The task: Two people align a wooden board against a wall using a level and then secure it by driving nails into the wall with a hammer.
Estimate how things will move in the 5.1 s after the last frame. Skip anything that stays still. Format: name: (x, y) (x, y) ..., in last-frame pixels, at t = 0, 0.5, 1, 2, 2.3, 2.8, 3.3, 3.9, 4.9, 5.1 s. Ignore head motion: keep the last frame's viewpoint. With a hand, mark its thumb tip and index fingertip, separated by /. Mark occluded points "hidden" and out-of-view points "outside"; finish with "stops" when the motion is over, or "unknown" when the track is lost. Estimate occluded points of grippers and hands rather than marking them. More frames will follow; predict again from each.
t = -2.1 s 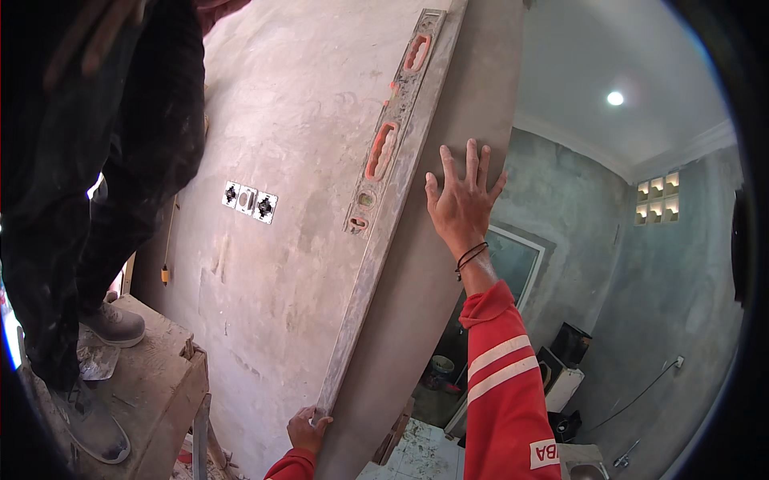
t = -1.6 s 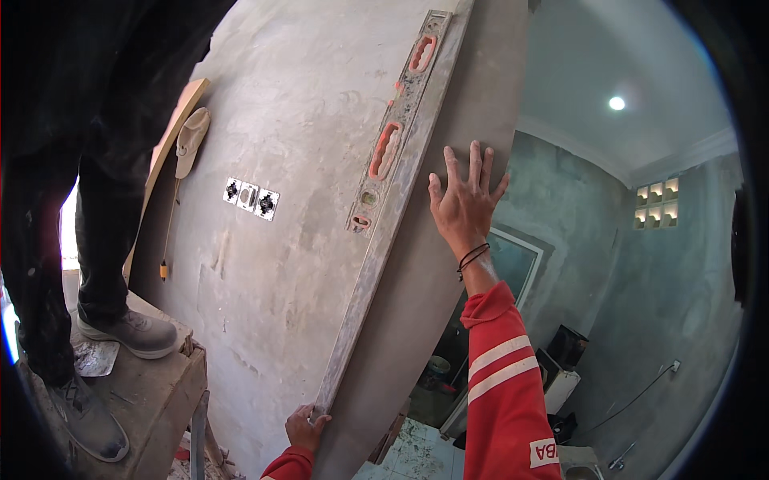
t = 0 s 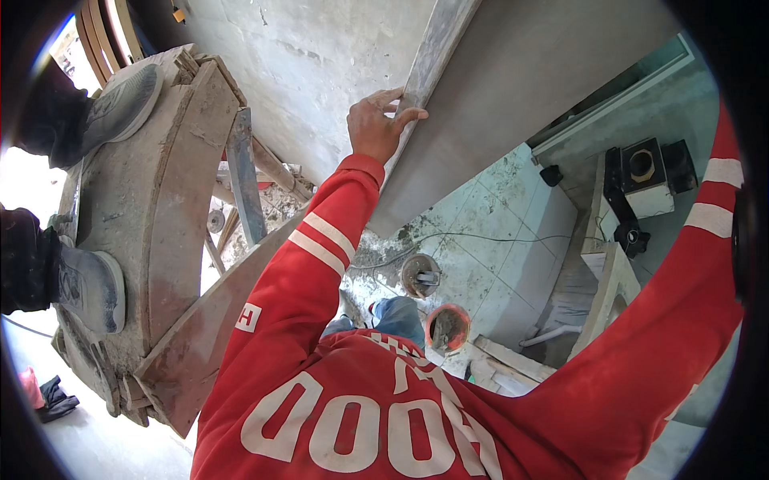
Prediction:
long narrow wooden board: (430, 60) (431, 61) outside hidden hidden outside outside outside outside outside
left hand: (428, 114)/(399, 96) (424, 113)/(401, 97) (417, 119)/(392, 102) (424, 116)/(397, 96) (427, 117)/(401, 98) (425, 114)/(401, 98) (449, 139)/(394, 115) (483, 166)/(400, 117) (404, 94)/(392, 85) (401, 95)/(388, 84)

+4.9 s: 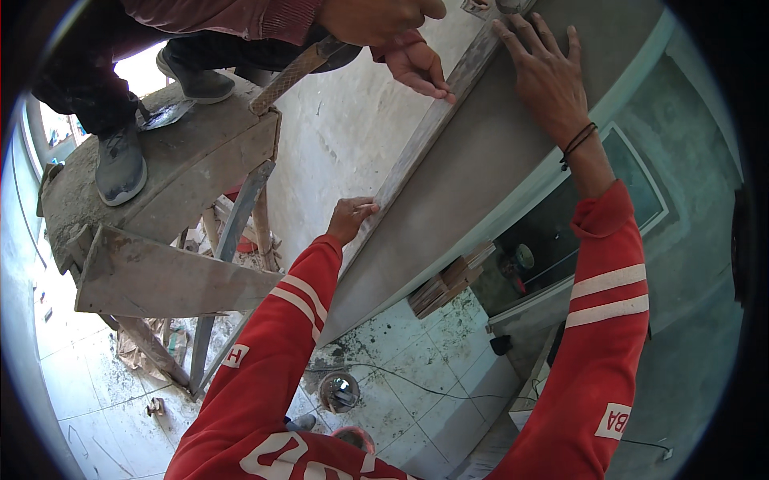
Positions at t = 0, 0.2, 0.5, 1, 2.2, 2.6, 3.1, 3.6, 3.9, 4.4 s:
long narrow wooden board: (430, 130) (426, 126) (428, 125) (427, 114) (418, 112) (421, 109) (432, 100) (446, 109) stops
left hand: (377, 205)/(373, 199) (374, 206)/(371, 196) (379, 207)/(374, 192) (373, 206)/(373, 181) (370, 203)/(365, 198) (370, 204)/(366, 198) (367, 205)/(366, 201) (374, 206)/(373, 199) stops
right hand: (532, 56)/(498, 19) (558, 70)/(553, 27) (512, 208)/(552, 178) (467, 233)/(526, 175) (466, 231)/(525, 175) (465, 231)/(524, 173) (580, 155)/(606, 128) (599, 5)/outside (555, 167)/(600, 115) (515, 186)/(580, 127)

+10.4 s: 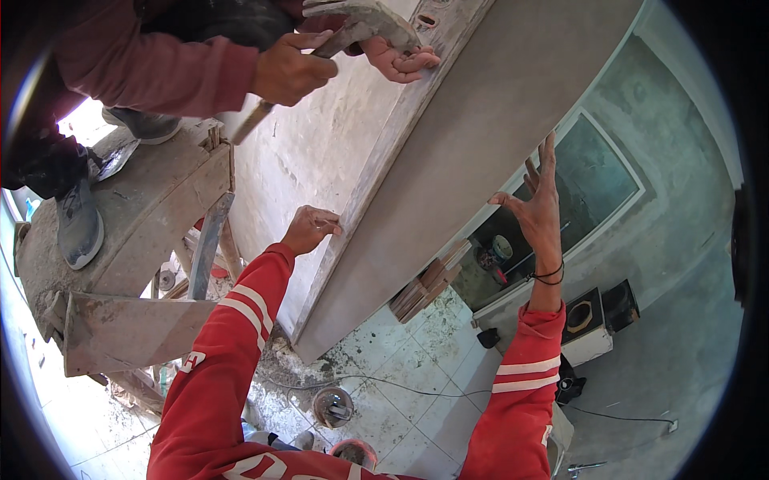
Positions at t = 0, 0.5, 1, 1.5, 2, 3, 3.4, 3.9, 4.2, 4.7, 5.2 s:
long narrow wooden board: (395, 130) (397, 130) (398, 129) (401, 129) (401, 131) (399, 138) (397, 131) (412, 110) (410, 111) (412, 106) (408, 122)

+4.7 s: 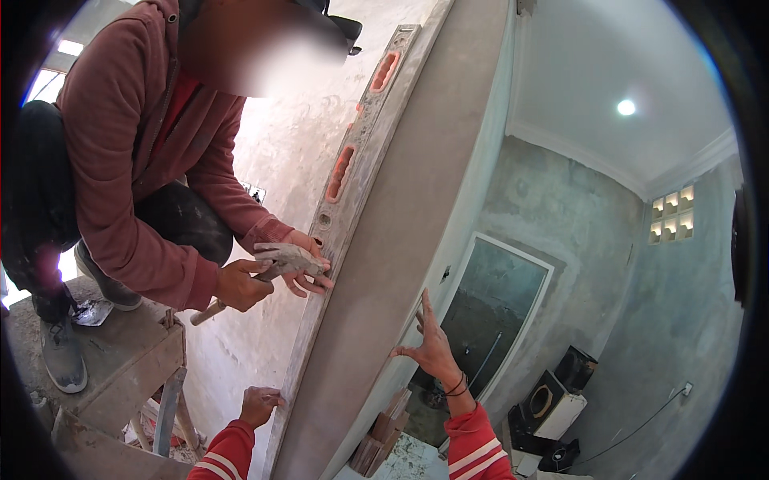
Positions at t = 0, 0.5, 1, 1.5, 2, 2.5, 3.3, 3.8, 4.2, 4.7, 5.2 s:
long narrow wooden board: (322, 288) (321, 303) (318, 311) (318, 318) (313, 332) (317, 322) stops

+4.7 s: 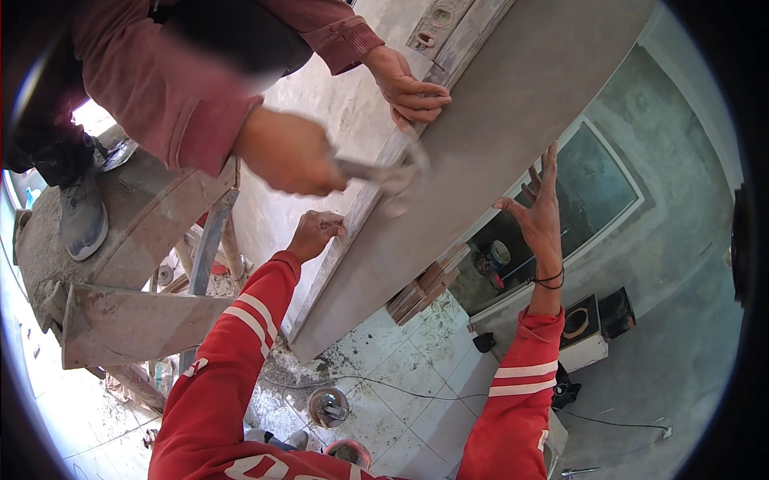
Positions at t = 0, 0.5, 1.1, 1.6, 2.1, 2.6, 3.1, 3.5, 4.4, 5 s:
long narrow wooden board: (395, 144) (394, 146) (394, 147) (398, 139) (397, 142) (398, 143) (405, 132) (407, 131) (407, 127) (406, 134)
left hand: (342, 231)/(343, 222) (338, 230)/(337, 222) (340, 231)/(338, 221) (341, 230)/(339, 220) (341, 231)/(340, 221) (341, 230)/(346, 199) (343, 231)/(369, 195) stops

